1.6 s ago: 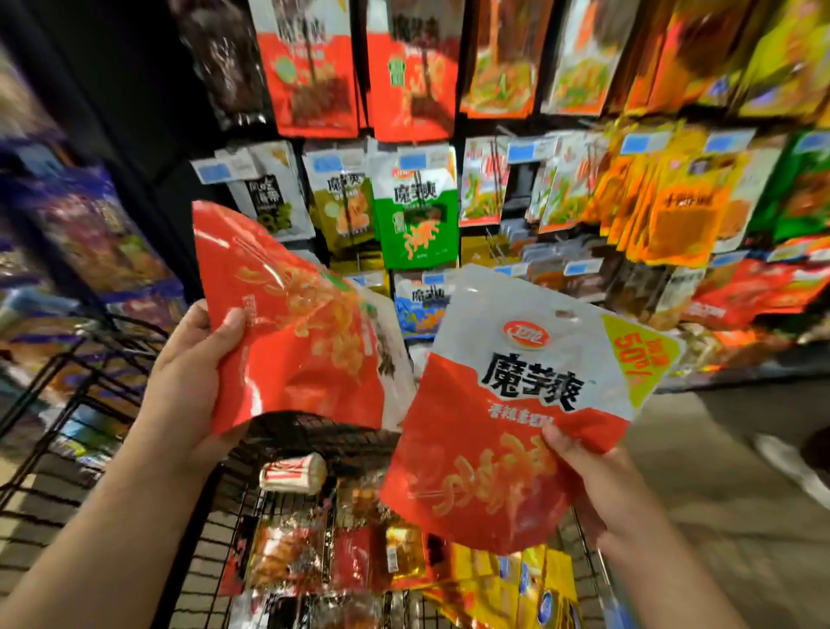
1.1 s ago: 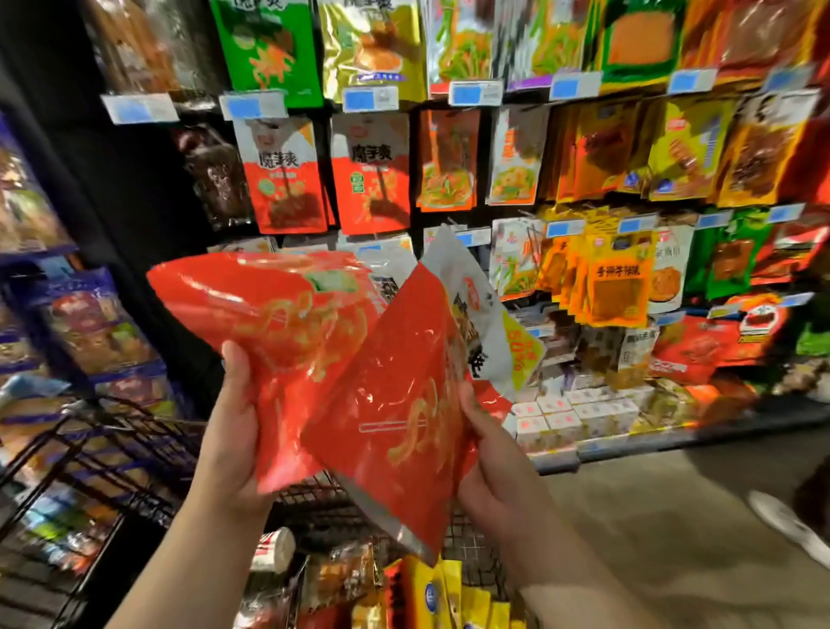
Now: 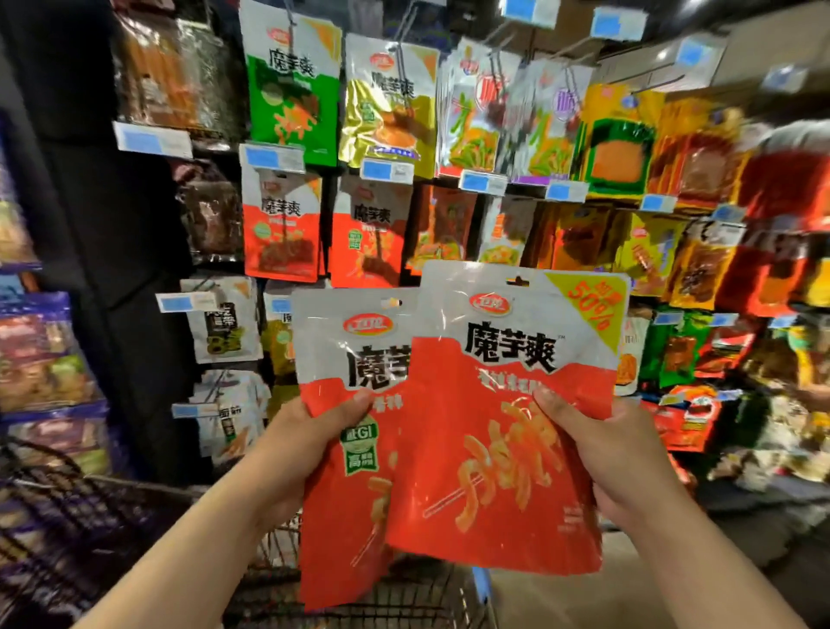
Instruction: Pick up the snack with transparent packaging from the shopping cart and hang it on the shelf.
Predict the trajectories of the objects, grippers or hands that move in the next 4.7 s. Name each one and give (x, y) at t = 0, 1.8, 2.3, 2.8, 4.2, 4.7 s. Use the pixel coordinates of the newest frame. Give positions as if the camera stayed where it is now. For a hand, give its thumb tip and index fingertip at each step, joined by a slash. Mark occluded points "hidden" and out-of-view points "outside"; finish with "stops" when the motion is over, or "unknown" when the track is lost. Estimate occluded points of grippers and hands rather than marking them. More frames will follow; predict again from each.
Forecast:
red and white konjac snack pouch with yellow 50% corner: (508, 415) hidden hidden (426, 262) (375, 241) (380, 239)
red and white konjac snack pouch with green badge: (353, 434) hidden hidden (341, 334) (299, 285) (275, 315)

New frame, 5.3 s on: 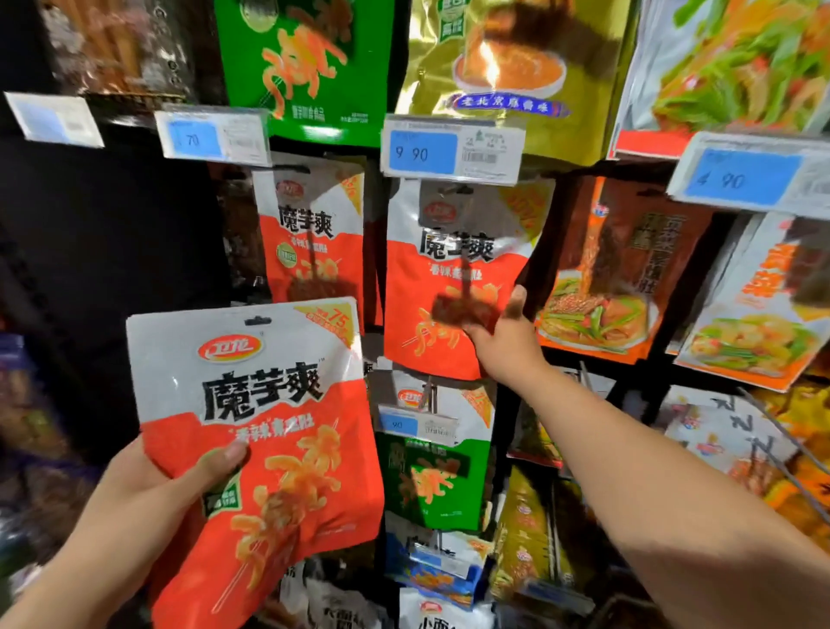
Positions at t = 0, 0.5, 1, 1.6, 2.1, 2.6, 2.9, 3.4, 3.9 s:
red and white konjac snack pouch with yellow 50% corner: (456, 275) (462, 272) (514, 244) hidden hidden hidden hidden hidden hidden
red and white konjac snack pouch with green badge: (259, 454) (323, 442) (389, 390) (443, 326) (447, 316) (453, 296) (454, 295) (451, 292) (443, 294)
left hand: (231, 455)/(221, 414) (334, 435)/(312, 397) (371, 389)/(363, 353) (393, 329)/(394, 294) (420, 300)/(397, 266) (422, 294)/(407, 280) (423, 291)/(415, 279) (425, 292)/(413, 282) (387, 350)/(352, 299)
right hand: (469, 319)/(524, 284) (471, 329)/(519, 296) (437, 378)/(445, 347) (474, 342)/(489, 309) (479, 314)/(493, 290) (476, 306)/(489, 299) (483, 311)/(491, 298) (479, 314)/(487, 305) (519, 355)/(542, 318)

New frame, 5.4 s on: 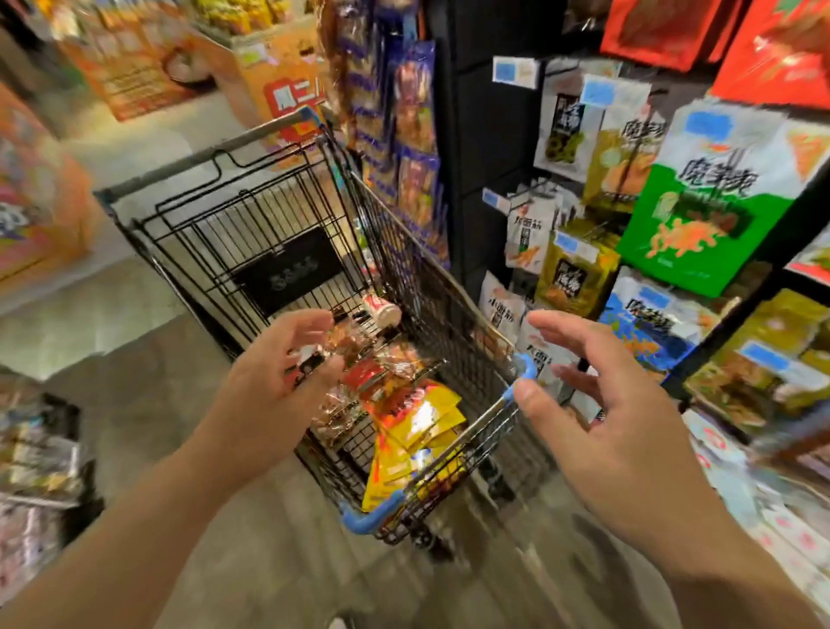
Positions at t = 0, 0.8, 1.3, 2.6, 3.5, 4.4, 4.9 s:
red and white konjac snack pouch with yellow 50% corner: (363, 374) (363, 374) (363, 374) (363, 374) (363, 374) (338, 360) (307, 312)
left hand: (336, 358)/(336, 318) (206, 333)/(221, 311) (274, 321)/(291, 301) (339, 336)/(347, 331) (314, 342)/(317, 337) (327, 336)/(320, 337) (294, 304)/(291, 299)
right hand: (525, 383)/(531, 316) (230, 355)/(251, 330) (325, 326)/(340, 306) (352, 367)/(371, 362) (351, 371)/(370, 365) (352, 358)/(369, 352) (318, 332)/(355, 310)

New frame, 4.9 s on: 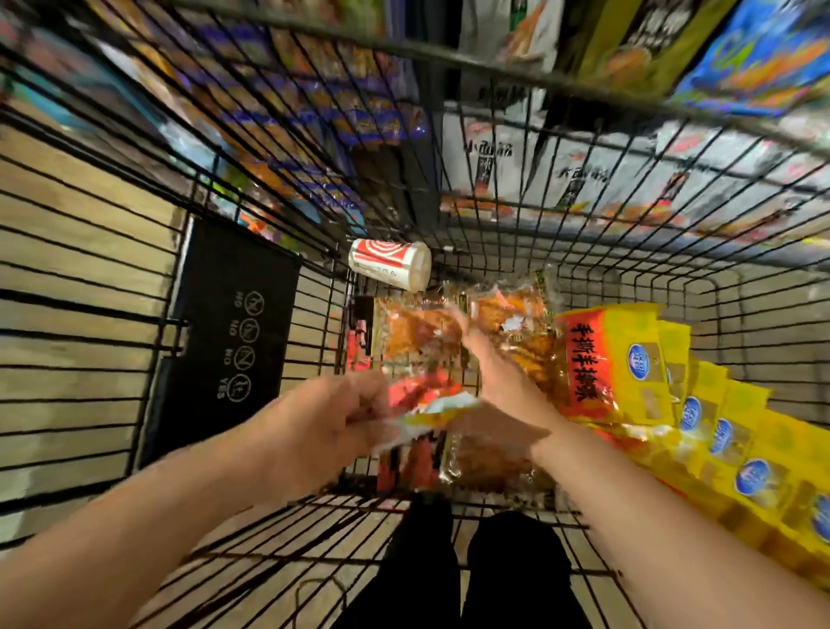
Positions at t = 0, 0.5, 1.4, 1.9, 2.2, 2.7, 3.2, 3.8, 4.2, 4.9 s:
red and white konjac snack pouch with yellow 50% corner: (421, 405) (430, 528) hidden hidden hidden hidden hidden hidden hidden hidden
left hand: (394, 422)/(391, 422) (376, 496)/(383, 461) unknown
right hand: (433, 404)/(446, 312) (437, 560)/(435, 515) unknown

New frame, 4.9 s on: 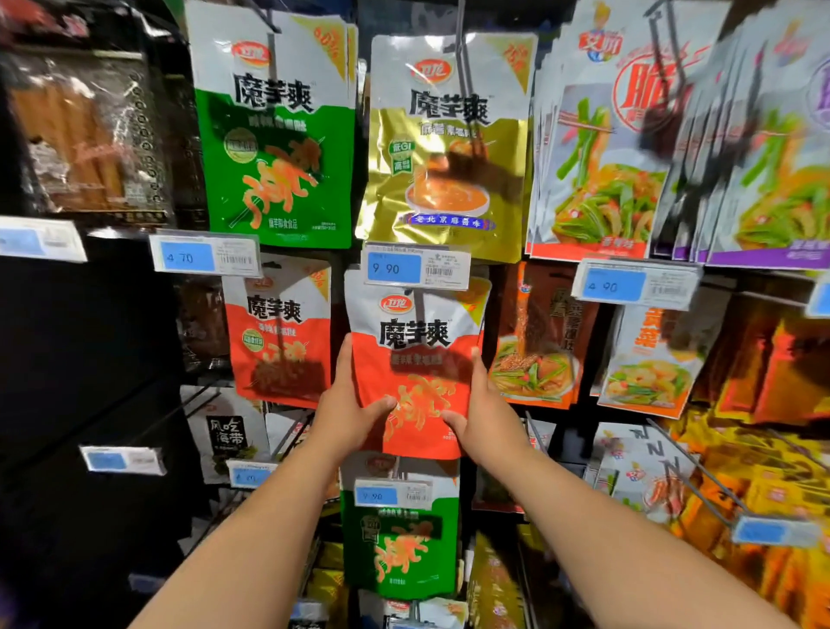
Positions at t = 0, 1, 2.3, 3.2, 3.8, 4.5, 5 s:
left hand: (394, 400)/(346, 333) (425, 595)/(376, 502) unknown
right hand: (439, 410)/(477, 345) (539, 569)/(525, 488) unknown

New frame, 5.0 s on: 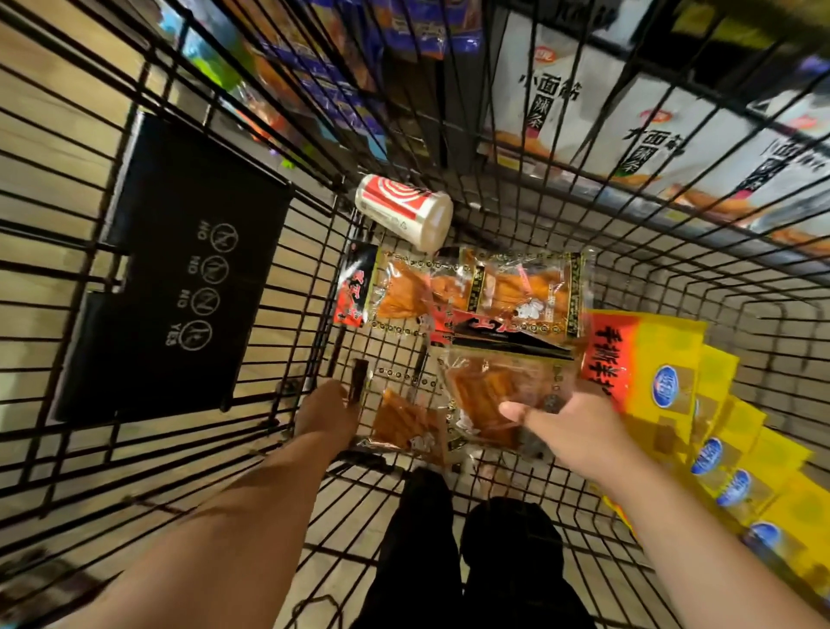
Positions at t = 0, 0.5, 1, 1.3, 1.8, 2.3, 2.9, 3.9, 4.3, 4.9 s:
transparent spicy stick packet with red and black top: (503, 383) (506, 423) outside hidden hidden hidden hidden hidden hidden hidden
transparent spicy stick packet with red and black top: (396, 418) (417, 416) outside hidden hidden hidden hidden hidden hidden hidden
left hand: (355, 398)/(344, 396) (421, 371)/(434, 374) unknown
right hand: (499, 401)/(536, 424) (513, 447)/(535, 379) (739, 591)/outside unknown

